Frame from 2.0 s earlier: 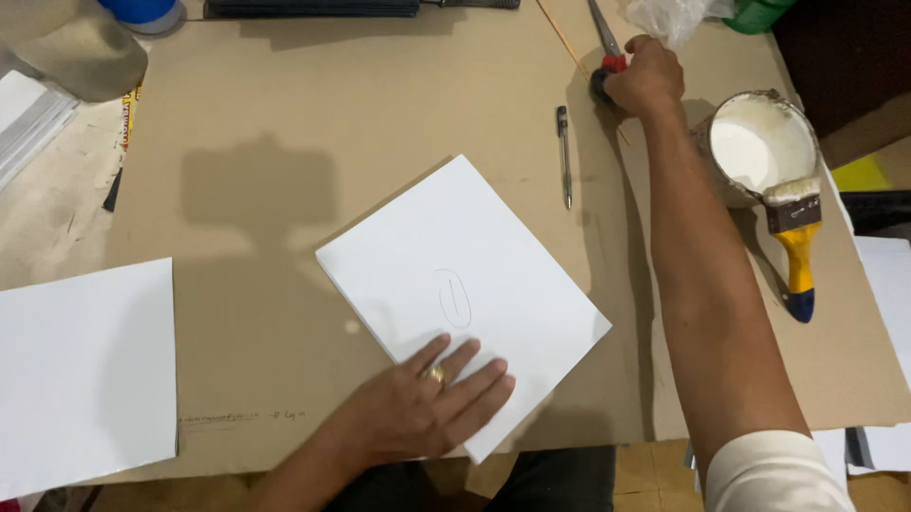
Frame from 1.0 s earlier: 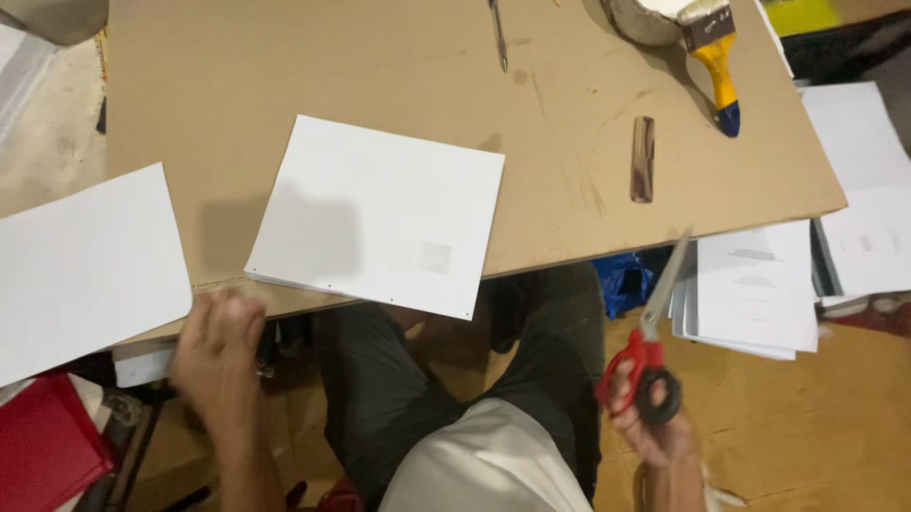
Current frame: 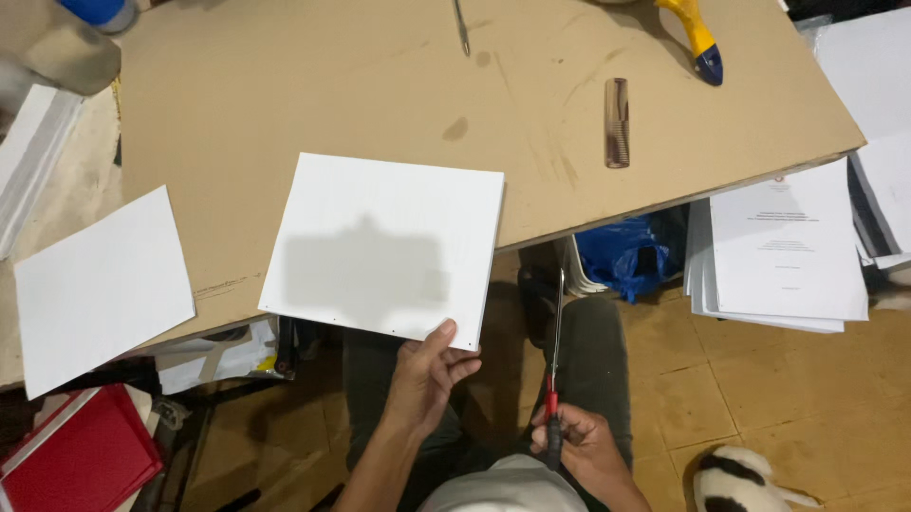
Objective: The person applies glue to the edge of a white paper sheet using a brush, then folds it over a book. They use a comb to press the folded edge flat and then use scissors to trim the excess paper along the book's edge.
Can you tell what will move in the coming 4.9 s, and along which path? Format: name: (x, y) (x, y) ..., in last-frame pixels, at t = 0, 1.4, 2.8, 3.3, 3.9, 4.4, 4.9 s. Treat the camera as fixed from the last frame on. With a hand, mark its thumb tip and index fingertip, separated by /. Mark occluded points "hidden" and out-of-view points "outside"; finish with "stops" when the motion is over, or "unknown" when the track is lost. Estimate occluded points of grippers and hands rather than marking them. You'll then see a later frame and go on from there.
white paper-covered book: (384, 250) (418, 246) (415, 253) stops
scissors with red and black handles: (552, 377) (532, 391) (544, 386) (532, 383) (533, 383) (534, 387) (539, 390)
left hand: (448, 322)/(453, 344) (511, 317)/(498, 305) (475, 312)/(477, 316) (483, 308)/(477, 308) (483, 310)/(476, 304) (482, 313)/(462, 294) (483, 317)/(474, 310)
right hand: (535, 429)/(533, 423) (530, 440)/(514, 436) (535, 435)/(530, 440) (521, 431)/(521, 442) (517, 431)/(522, 442) (525, 439)/(516, 443) (541, 440)/(523, 447)

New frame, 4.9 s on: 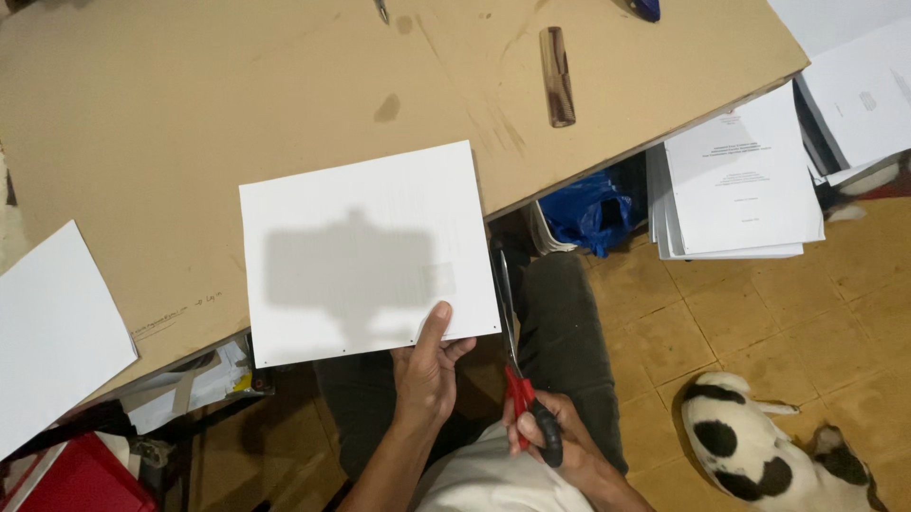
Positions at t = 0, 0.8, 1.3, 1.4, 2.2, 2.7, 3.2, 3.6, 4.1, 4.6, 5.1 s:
white paper-covered book: (366, 256) (366, 256) (368, 257) (367, 258) (374, 271) (374, 273) (381, 298) (381, 295) (387, 313) (385, 315) (386, 325)
left hand: (446, 308)/(437, 301) (446, 307)/(433, 289) (446, 308)/(429, 290) (446, 307)/(433, 293) (451, 327)/(429, 306) (453, 325)/(433, 307) (454, 356)/(432, 329) (455, 356)/(430, 327) (458, 372)/(431, 342) (458, 377)/(425, 345) (457, 389)/(423, 355)
right hand: (522, 421)/(507, 428) (501, 427)/(505, 433) (506, 420)/(507, 427) (503, 417)/(505, 427) (502, 414)/(505, 422) (514, 413)/(510, 421) (503, 411)/(507, 420) (519, 414)/(511, 419) (498, 410)/(509, 419) (496, 411)/(499, 405) (498, 390)/(508, 410)

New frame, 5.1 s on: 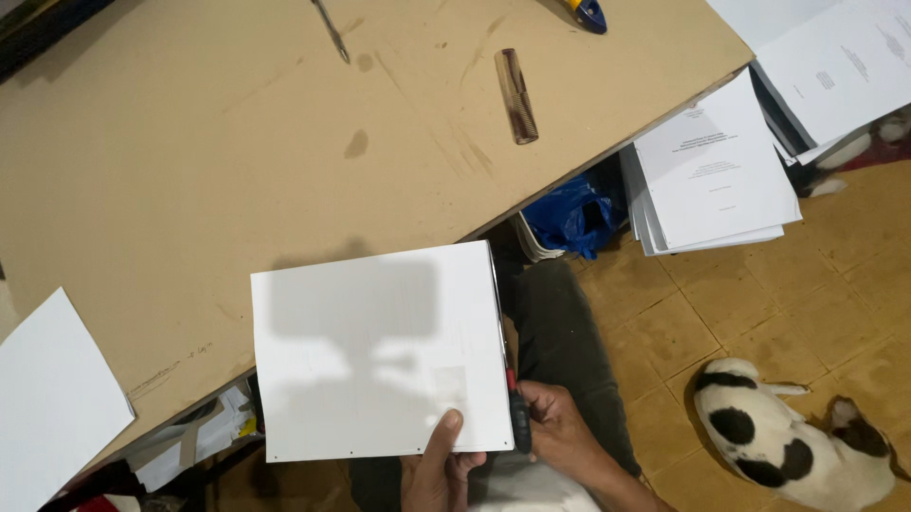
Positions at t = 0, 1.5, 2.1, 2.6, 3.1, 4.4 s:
white paper-covered book: (380, 357) (302, 286) (313, 288) (314, 288) (317, 291) (330, 305)
scissors with red and black handles: (512, 380) (513, 386) (476, 397) (472, 388) (477, 393) (483, 398)
left hand: (456, 414)/(421, 382) (388, 348)/(388, 329) (418, 350)/(420, 353) (420, 351)/(424, 358) (419, 350)/(411, 343) (400, 373)/(378, 356)
right hand: (499, 409)/(510, 428) (512, 436)/(509, 431) (492, 444)/(478, 449) (481, 440)/(476, 442) (479, 439)/(486, 449) (485, 442)/(492, 451)

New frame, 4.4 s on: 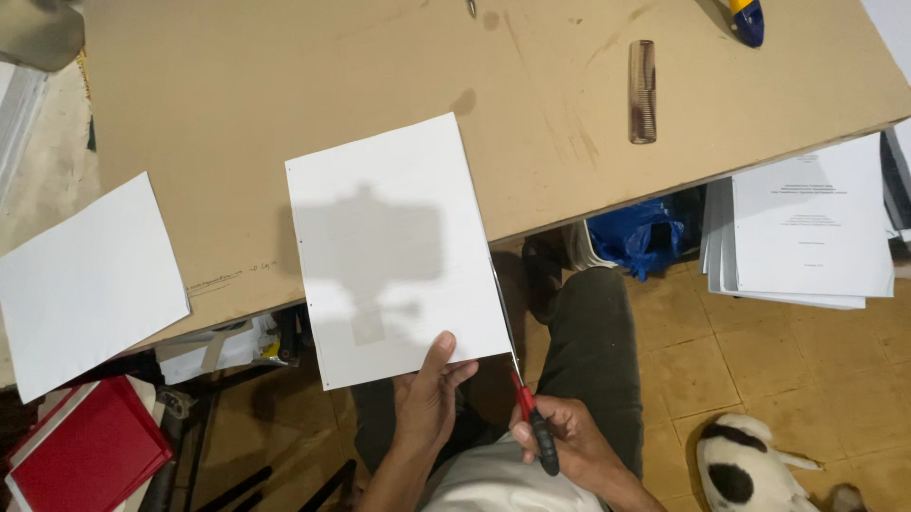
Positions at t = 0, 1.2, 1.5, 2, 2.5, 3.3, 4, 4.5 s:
white paper-covered book: (394, 253) (398, 267) (401, 280) (401, 282) (399, 291) (408, 325) (409, 326) (412, 352)
scissors with red and black handles: (521, 384) (525, 393) (524, 379) (523, 383) (522, 393) (527, 390) (536, 405) (526, 391)
left hand: (449, 337)/(426, 315) (454, 353)/(432, 329) (455, 365)/(437, 340) (453, 373)/(439, 346) (432, 382)/(420, 359) (446, 413)/(426, 388) (447, 417)/(428, 386) (449, 447)/(434, 423)
right hand: (515, 427)/(517, 437) (517, 437)/(523, 446) (510, 418)/(511, 424) (509, 426)/(519, 434) (519, 439)/(518, 448) (508, 431)/(504, 428) (533, 456)/(526, 454) (506, 429)/(508, 423)

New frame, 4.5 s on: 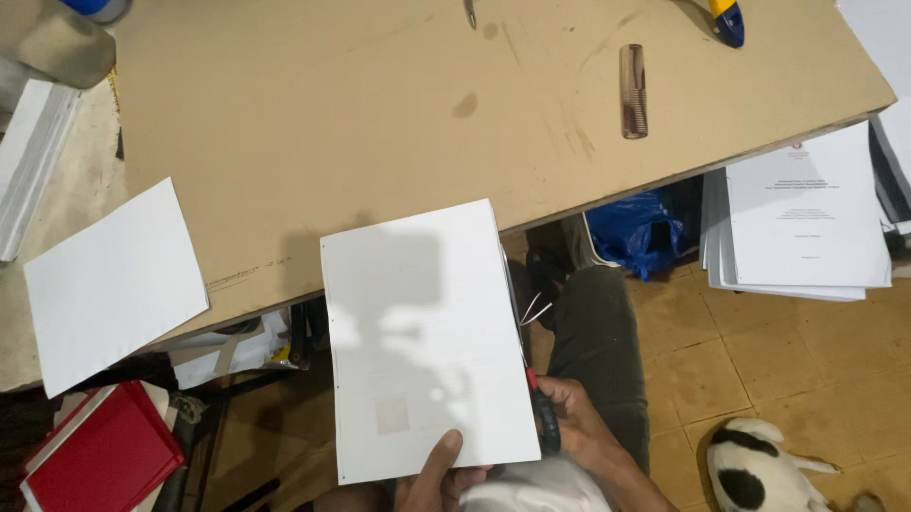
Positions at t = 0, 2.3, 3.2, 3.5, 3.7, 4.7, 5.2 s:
white paper-covered book: (423, 344) (419, 363) (367, 220) (368, 220) (403, 236) (410, 245) (409, 245)
scissors with red and black handles: (534, 381) (581, 340) (598, 348) (580, 367) (571, 363) (547, 364) (545, 363)
left hand: (460, 434)/(445, 415) (415, 459)/(419, 442) (428, 338)/(442, 315) (455, 265)/(464, 266) (491, 293)/(488, 283) (518, 306)/(502, 291) (518, 305)/(504, 292)
right hand: (515, 418)/(517, 414) (561, 375)/(561, 382) (577, 378)/(575, 388) (563, 407)/(565, 414) (564, 412)/(552, 410) (552, 413)/(535, 416) (538, 411)/(540, 423)

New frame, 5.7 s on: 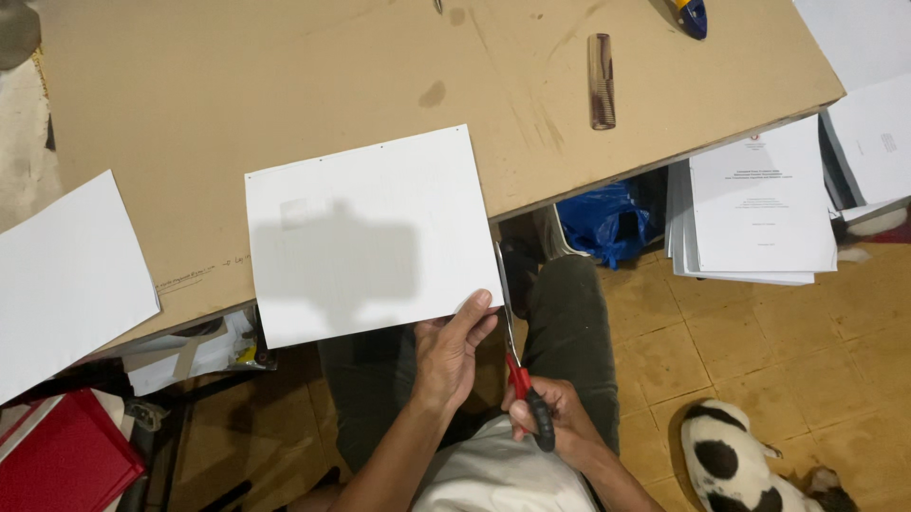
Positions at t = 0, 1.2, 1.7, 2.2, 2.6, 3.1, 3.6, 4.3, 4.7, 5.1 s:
white paper-covered book: (370, 238) (374, 247) (381, 268) (381, 269) (389, 300) (388, 305) (390, 320) (384, 331) (372, 230) (374, 230)
scissors with red and black handles: (515, 360) (515, 350) (518, 355) (534, 377) (521, 355) (520, 354) (518, 353) (542, 336) (536, 361) (515, 355)
left hand: (486, 297)/(475, 288) (446, 299)/(454, 310) (450, 328)/(437, 307) (431, 327)/(436, 330) (433, 360)/(420, 337) (433, 366)/(408, 338) (433, 382)/(412, 358) (433, 394)/(431, 382) (424, 292)/(429, 298) (479, 289)/(459, 263)
right hand: (511, 406)/(508, 414) (510, 390)/(501, 395) (508, 398)/(516, 412) (542, 426)/(534, 443) (508, 391)/(502, 389) (501, 397)/(518, 406) (497, 408)/(505, 398) (523, 371)/(527, 393) (530, 404)/(525, 415) (521, 405)/(506, 407)

